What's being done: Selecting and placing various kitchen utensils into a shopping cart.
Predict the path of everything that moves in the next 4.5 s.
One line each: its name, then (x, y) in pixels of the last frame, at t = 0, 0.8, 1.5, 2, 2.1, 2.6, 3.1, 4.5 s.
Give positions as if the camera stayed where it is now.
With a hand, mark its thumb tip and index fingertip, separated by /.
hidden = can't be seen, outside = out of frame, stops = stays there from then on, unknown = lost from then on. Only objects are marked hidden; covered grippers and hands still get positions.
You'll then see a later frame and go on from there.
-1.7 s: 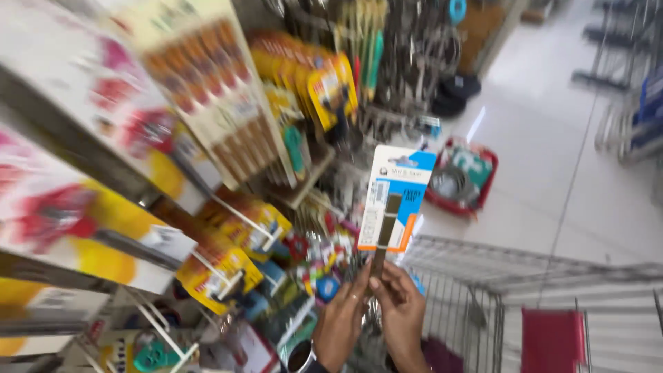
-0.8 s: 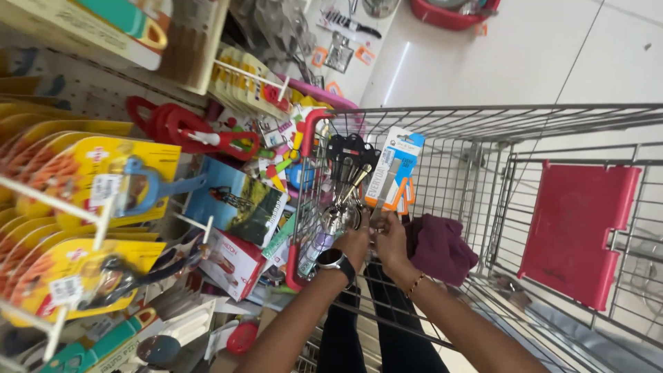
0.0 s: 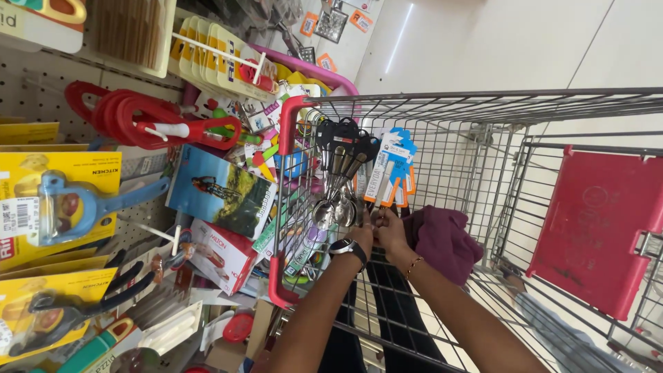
left hand: (370, 233)/(363, 208) (373, 238)/(373, 205) (278, 294)/(240, 250) unknown
right hand: (371, 227)/(372, 217) (378, 217)/(386, 213) (277, 237)/(298, 195) unknown

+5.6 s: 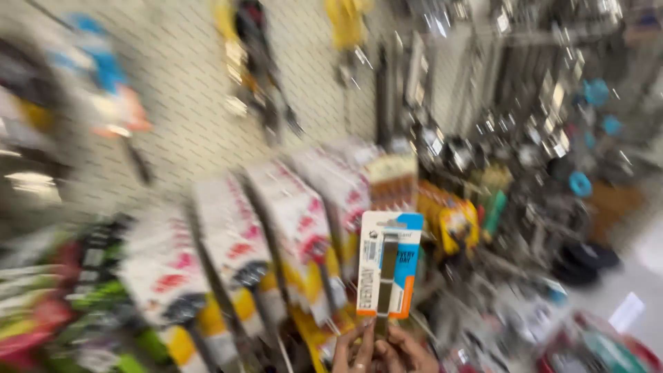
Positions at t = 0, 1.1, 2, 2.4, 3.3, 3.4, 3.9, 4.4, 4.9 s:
knife set on blue, white and orange card: (387, 269) outside hidden hidden hidden hidden hidden hidden hidden
knife set on blue, white and orange card: (102, 85) (102, 85) (102, 85) (102, 85) (102, 85) (102, 85) (96, 119) (23, 104) outside
left hand: (386, 369)/(388, 338) outside outside (358, 314)/(352, 271) (167, 177)/(112, 165) (171, 179)/(117, 166) (169, 200)/(142, 172) (128, 218)/(96, 163) (98, 238)/(53, 169)
right hand: (383, 346)/(386, 328) outside outside (367, 287)/(395, 265) (144, 166)/(177, 150) (145, 165)/(178, 151) (142, 180)/(141, 172) (113, 189)/(105, 178) (97, 197)/(89, 179)

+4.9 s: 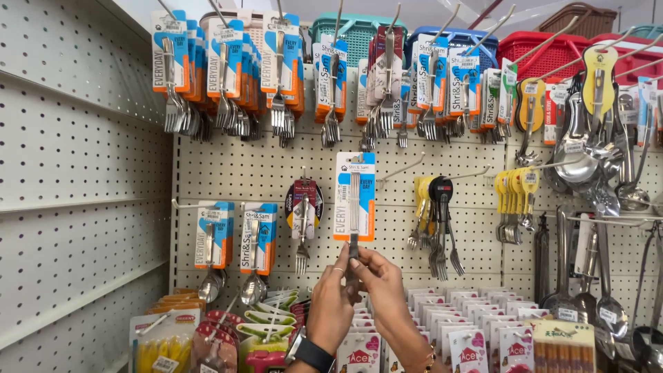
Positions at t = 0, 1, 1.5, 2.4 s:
knife set on blue, white and orange card: (354, 202) (395, 212) outside outside
left hand: (346, 290)/(345, 244) (377, 329)/(377, 277) unknown
right hand: (354, 265)/(349, 254) (390, 297)/(384, 281) outside outside

